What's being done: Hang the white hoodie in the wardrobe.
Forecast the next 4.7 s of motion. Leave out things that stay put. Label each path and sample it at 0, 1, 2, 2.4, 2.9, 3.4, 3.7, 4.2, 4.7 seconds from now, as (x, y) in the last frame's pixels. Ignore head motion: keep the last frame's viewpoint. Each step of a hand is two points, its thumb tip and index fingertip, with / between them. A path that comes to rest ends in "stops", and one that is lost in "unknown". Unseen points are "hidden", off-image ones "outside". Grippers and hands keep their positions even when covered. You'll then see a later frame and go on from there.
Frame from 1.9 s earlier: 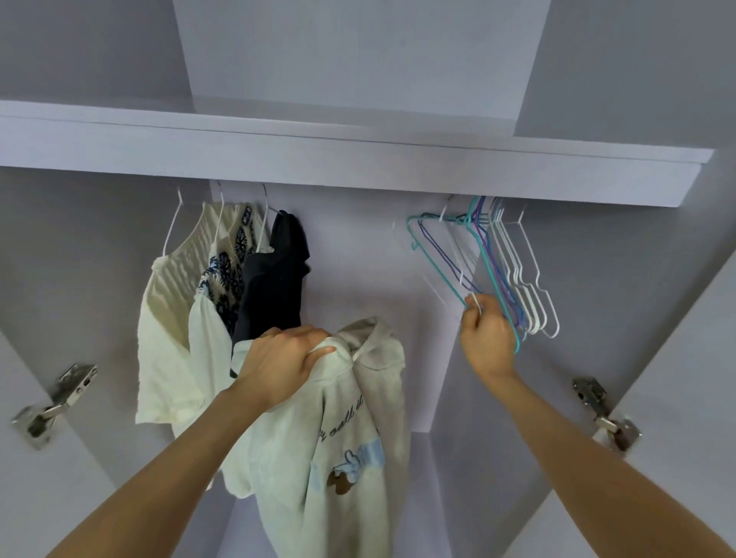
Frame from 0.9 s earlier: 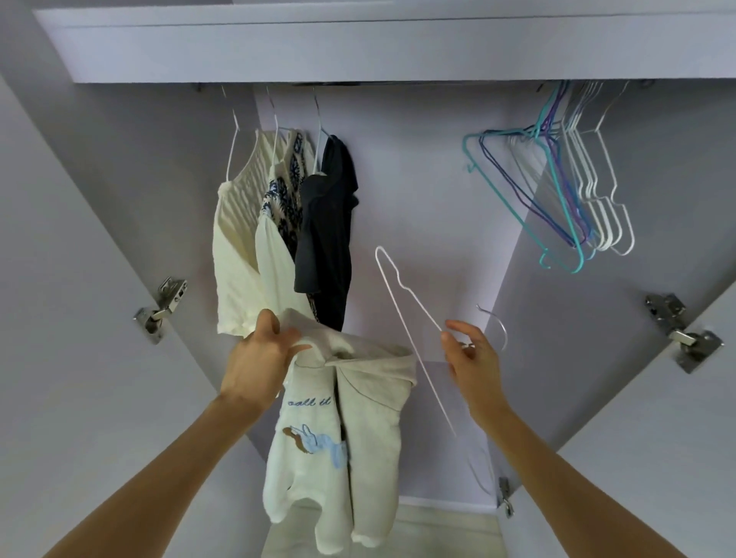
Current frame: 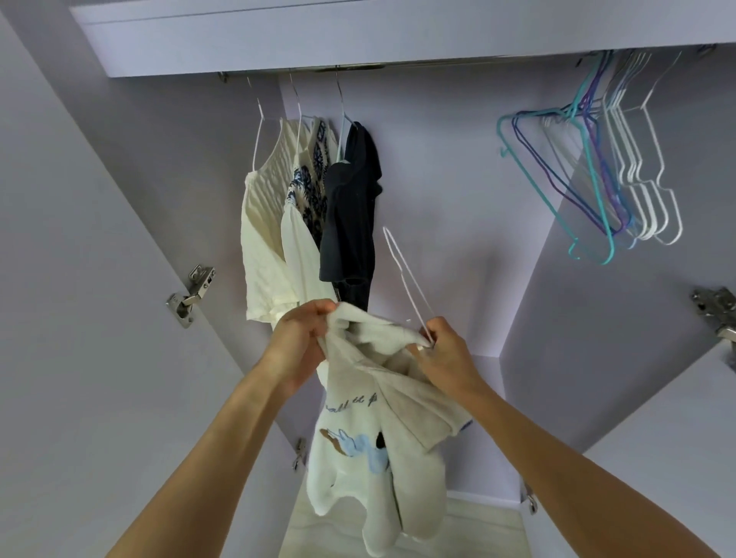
white hoodie: (374, 420) (394, 413) (377, 400) (366, 399) (357, 407) (354, 390) (325, 389) (302, 391) (342, 381)
white wire hanger: (421, 316) (486, 292) (401, 309) (415, 304) (397, 291) (382, 296) (392, 313) (357, 319) (386, 283)
left hand: (329, 329)/(339, 312) (359, 294)/(372, 304) (304, 282)/(321, 280) (325, 278)/(352, 281) (267, 295)/(270, 293) (250, 282)/(266, 279) (276, 269)/(296, 264) (219, 248)/(250, 243) (181, 313)/(172, 326)
right hand: (407, 344)/(419, 340) (536, 294)/(511, 301) (447, 310)/(435, 313) (443, 306)/(432, 314) (452, 275)/(441, 277) (433, 288)/(424, 293) (420, 334)/(414, 338) (388, 317)/(394, 326) (391, 250)/(409, 222)

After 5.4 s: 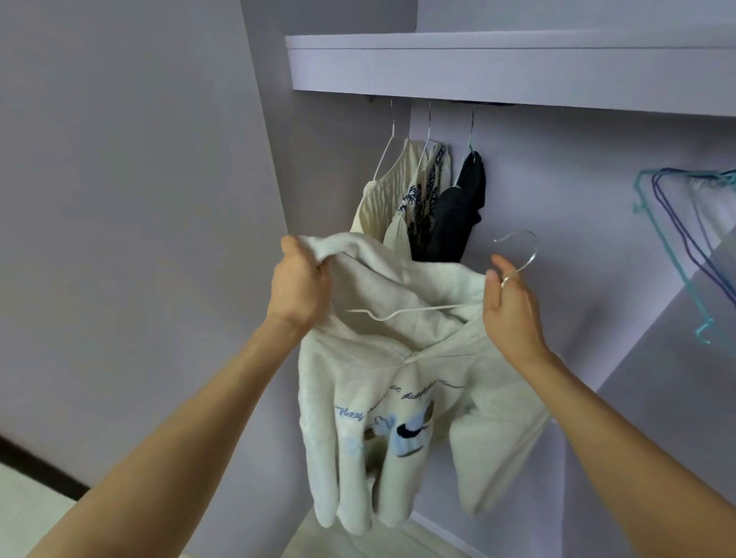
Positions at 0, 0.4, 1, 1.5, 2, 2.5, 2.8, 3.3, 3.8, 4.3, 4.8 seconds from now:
white hoodie: (403, 385) (391, 412) (409, 405) (422, 406) (427, 447) (429, 456) (431, 450) (495, 460) (538, 375) (465, 274) (477, 271)
white wire hanger: (477, 308) (447, 340) (453, 322) (475, 312) (474, 350) (477, 367) (463, 344) (527, 340) (550, 221) (496, 139) (493, 149)
left hand: (316, 250)/(309, 250) (282, 277)/(280, 272) (371, 256)/(364, 251) (373, 317)/(356, 341) (370, 341)/(347, 362) (379, 361)/(343, 364) (369, 340)/(340, 354) (430, 333)/(420, 310) (436, 200)/(436, 152) (409, 145)/(410, 65) (407, 146)/(409, 70)
right hand: (492, 273)/(495, 256) (431, 332)/(442, 331) (431, 317)/(447, 321) (451, 297)/(466, 295) (526, 327)/(519, 332) (552, 338)/(549, 333) (497, 388)/(505, 397) (579, 385)/(592, 410) (574, 277)/(577, 261) (496, 198)/(505, 174) (486, 196)/(500, 178)

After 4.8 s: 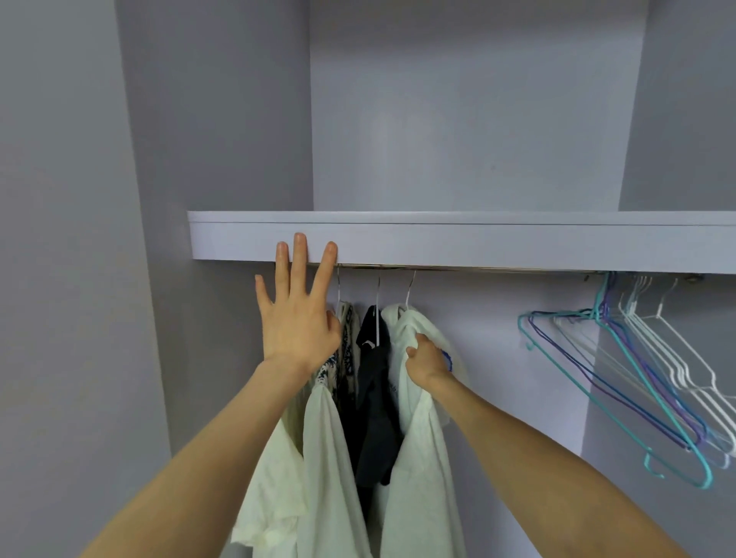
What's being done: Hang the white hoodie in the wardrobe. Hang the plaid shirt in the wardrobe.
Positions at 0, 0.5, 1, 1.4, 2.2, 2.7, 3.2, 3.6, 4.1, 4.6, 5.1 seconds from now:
white hoodie: (421, 437) (541, 373) stops
left hand: (327, 308)/(325, 239) (276, 464)/(260, 405) unknown
right hand: (410, 350)/(417, 331) (406, 457)/(387, 443) unknown

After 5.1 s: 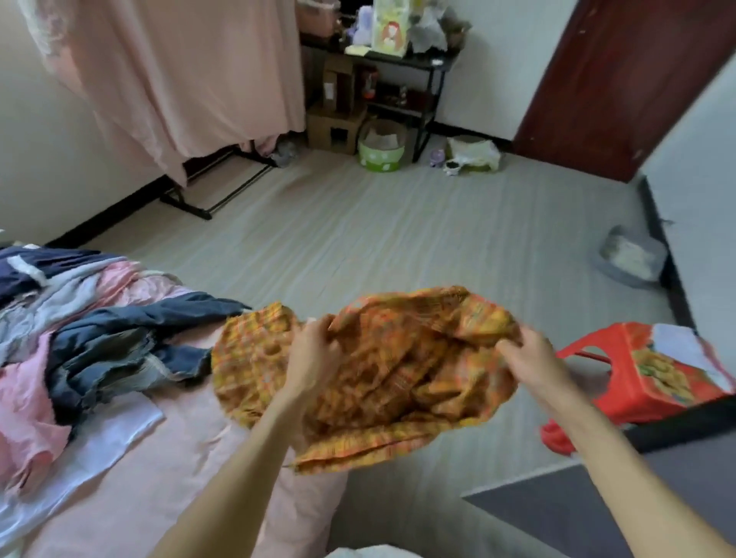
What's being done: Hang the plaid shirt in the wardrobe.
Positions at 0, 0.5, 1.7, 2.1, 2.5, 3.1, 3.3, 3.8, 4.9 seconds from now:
orange plaid shirt: (374, 374) (452, 440) hidden hidden outside outside outside outside outside
left hand: (330, 337)/(341, 329) (546, 431)/(546, 406) unknown
right hand: (493, 338)/(480, 327) (643, 441)/(624, 441) unknown

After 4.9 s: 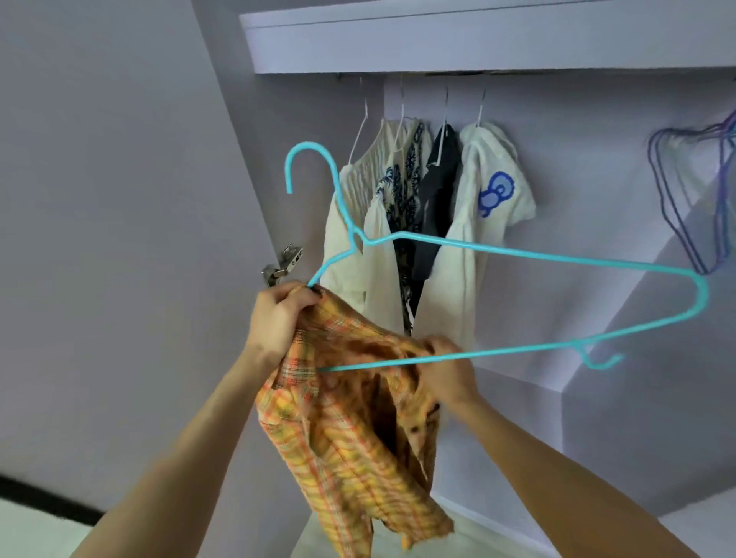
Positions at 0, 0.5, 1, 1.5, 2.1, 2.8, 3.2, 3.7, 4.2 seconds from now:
orange plaid shirt: (351, 414) (370, 402) (405, 403) (406, 397) (407, 390) (441, 426) (445, 428) (443, 427) (485, 435)
teal plastic hanger: (425, 293) (393, 321) (387, 338) (403, 306) (409, 322) (439, 340) (450, 363) (448, 343) (513, 360)
left hand: (318, 296)/(318, 308) (330, 304)/(307, 324) (319, 308)/(309, 306) (349, 295)/(338, 316) (355, 297)/(354, 286) (403, 330)/(420, 300) (405, 326)/(419, 344) (408, 318)/(404, 329) (484, 323)/(483, 312)
right hand: (409, 352)/(412, 347) (495, 334)/(488, 336) (525, 315)/(508, 295) (471, 336)/(464, 340) (509, 320)/(500, 318) (537, 337)/(517, 333) (563, 353)/(539, 347) (538, 346)/(527, 339) (610, 412)/(607, 427)

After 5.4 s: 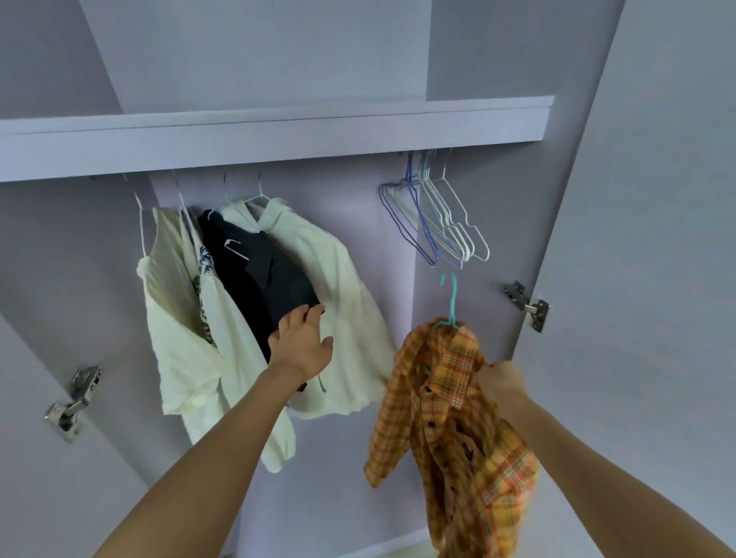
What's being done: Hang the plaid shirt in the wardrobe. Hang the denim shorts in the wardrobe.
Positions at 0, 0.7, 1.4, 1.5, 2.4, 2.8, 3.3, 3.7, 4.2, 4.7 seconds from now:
white hoodie: (333, 311) (303, 341) (281, 328) (281, 332) (287, 348) (287, 348) hidden hidden hidden hidden
orange plaid shirt: (454, 437) (418, 382) (363, 312) (351, 315) (325, 322) (332, 336) hidden hidden hidden hidden
teal plastic hanger: (449, 336) (390, 299) (333, 191) (324, 192) (290, 202) (290, 202) hidden hidden hidden hidden
left hand: (328, 333)/(318, 300) (310, 301)/(311, 263) (269, 284)/(269, 250) (266, 282)/(266, 250) (285, 306)/(275, 277) (206, 516)/(194, 494) unknown
right hand: (488, 375)/(485, 384) (445, 332)/(442, 349) (365, 246)/(358, 254) (352, 241)/(346, 250) (327, 275)/(324, 272) (269, 460)/(256, 469) unknown

